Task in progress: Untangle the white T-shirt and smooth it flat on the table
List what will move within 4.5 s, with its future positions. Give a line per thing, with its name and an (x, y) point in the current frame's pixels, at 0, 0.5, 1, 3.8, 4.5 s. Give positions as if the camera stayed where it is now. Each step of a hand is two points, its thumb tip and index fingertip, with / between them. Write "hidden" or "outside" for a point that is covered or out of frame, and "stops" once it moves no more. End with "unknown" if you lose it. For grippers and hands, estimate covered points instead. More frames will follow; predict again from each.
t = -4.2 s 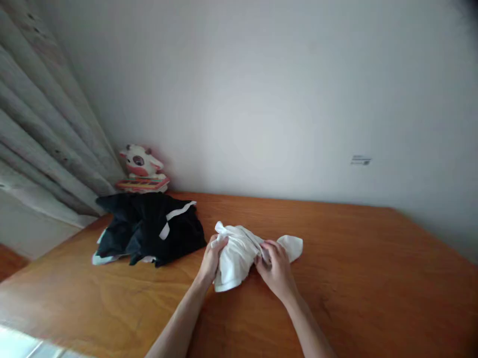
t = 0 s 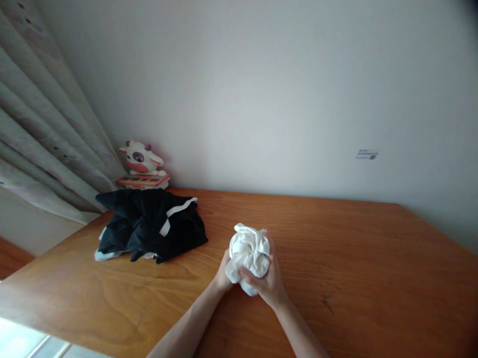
white T-shirt: (249, 256) (250, 261) (253, 263) (269, 266) (269, 266)
left hand: (250, 255)/(250, 249) (253, 261)/(251, 263) (255, 268)/(250, 270) (256, 254)/(256, 272) (244, 239)/(251, 249)

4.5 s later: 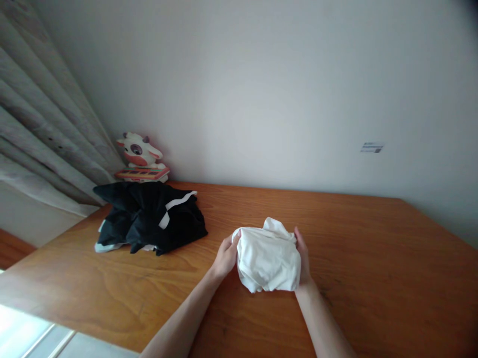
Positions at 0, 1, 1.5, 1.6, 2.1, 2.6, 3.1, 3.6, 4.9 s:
white T-shirt: (268, 259) (265, 248) (258, 251) (254, 255) (250, 261) (253, 265) (246, 261) (239, 260) (245, 262)
left hand: (243, 232)/(250, 241) (226, 222)/(234, 232) (226, 222)/(237, 228) unknown
right hand: (290, 227)/(278, 234) (310, 227)/(296, 227) (304, 226)/(284, 226) (282, 231)/(274, 228) (249, 250)/(257, 235) (253, 249)/(255, 252) (254, 248)/(259, 248) (241, 260)/(249, 246) (279, 230)/(266, 237)

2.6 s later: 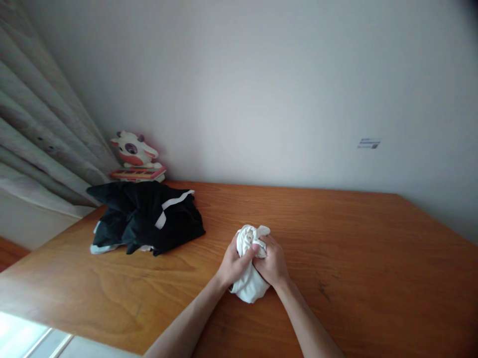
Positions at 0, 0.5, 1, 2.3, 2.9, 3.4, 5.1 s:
white T-shirt: (251, 264) (244, 259) (237, 259) (243, 261) (243, 256) (246, 251) (256, 262)
left hand: (260, 247)/(255, 237) (234, 230)/(236, 233) (232, 232)/(222, 241) (225, 222)/(221, 246) (214, 217)/(215, 238) (212, 217)/(216, 224) (236, 230)/(236, 231)
right hand: (251, 247)/(253, 250) (252, 246)/(257, 246) (238, 259)/(247, 244) (277, 228)/(264, 235) (272, 227)/(268, 232) (290, 224)/(281, 228) (295, 232)/(293, 231)

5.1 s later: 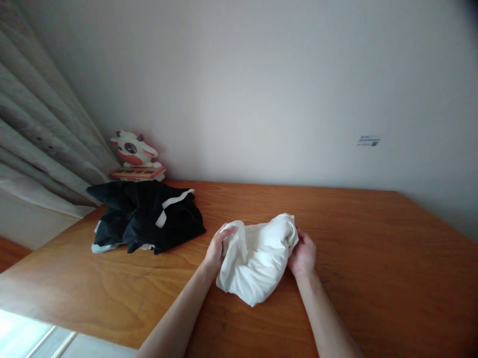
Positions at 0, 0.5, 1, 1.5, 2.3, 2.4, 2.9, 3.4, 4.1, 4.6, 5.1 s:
white T-shirt: (256, 260) (250, 264) (246, 269) (256, 258) (254, 242) (254, 242) (260, 239) (260, 242) (262, 243) (266, 238) (276, 239)
left hand: (235, 228)/(235, 229) (232, 222)/(239, 230) (246, 241)/(253, 237) (242, 247)/(246, 230) (219, 240)/(226, 225) (227, 246)/(232, 222) (247, 246)/(245, 231) (247, 239)/(246, 227) (235, 231)/(235, 224) (215, 219)/(213, 216) (187, 213)/(193, 220)
right hand: (295, 230)/(292, 228) (272, 227)/(273, 222) (256, 241)/(259, 233) (282, 226)/(280, 224) (284, 227)/(293, 221) (280, 229)/(287, 221) (246, 257)/(254, 254) (257, 245)/(260, 253) (286, 224)/(277, 230) (306, 223)/(296, 226) (337, 230)/(329, 233)

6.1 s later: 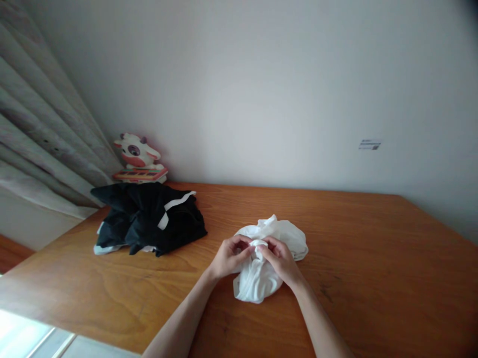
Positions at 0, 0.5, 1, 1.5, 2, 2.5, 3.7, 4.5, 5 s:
white T-shirt: (266, 255) (262, 252) (260, 247) (261, 246) (267, 244) (268, 241) (272, 245) (256, 247) (257, 250)
left hand: (255, 251)/(254, 246) (240, 234)/(240, 241) (215, 226)/(222, 228) (217, 222)/(226, 224) (260, 261)/(255, 237) (257, 254)/(250, 241) (246, 245)/(238, 245) (240, 237)/(236, 236) (247, 250)/(243, 233)
right hand: (256, 246)/(256, 250) (253, 255)/(253, 238) (261, 255)/(257, 233) (262, 251)/(257, 250) (278, 239)/(271, 229) (282, 231)/(277, 222) (297, 230)/(287, 219) (258, 253)/(260, 230) (255, 251)/(256, 239)

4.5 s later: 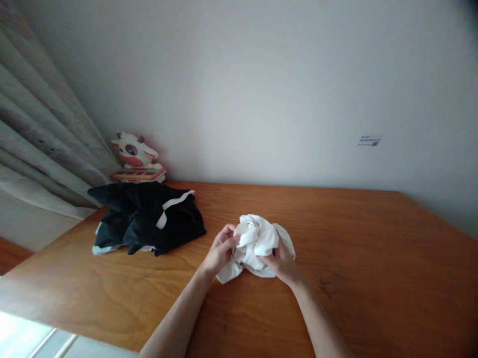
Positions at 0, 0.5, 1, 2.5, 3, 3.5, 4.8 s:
white T-shirt: (255, 245) (256, 248) (257, 247) (256, 251) (250, 245) (243, 247) (251, 244)
left hand: (238, 235)/(235, 234) (246, 248)/(242, 231) (249, 252)/(243, 233) (257, 280)/(259, 254) (241, 243)/(233, 237) unknown
right hand: (257, 251)/(259, 228) (254, 249)/(255, 237) (256, 252)/(256, 243) (267, 236)/(258, 231) (274, 233)/(281, 218) (243, 262)/(250, 240) unknown

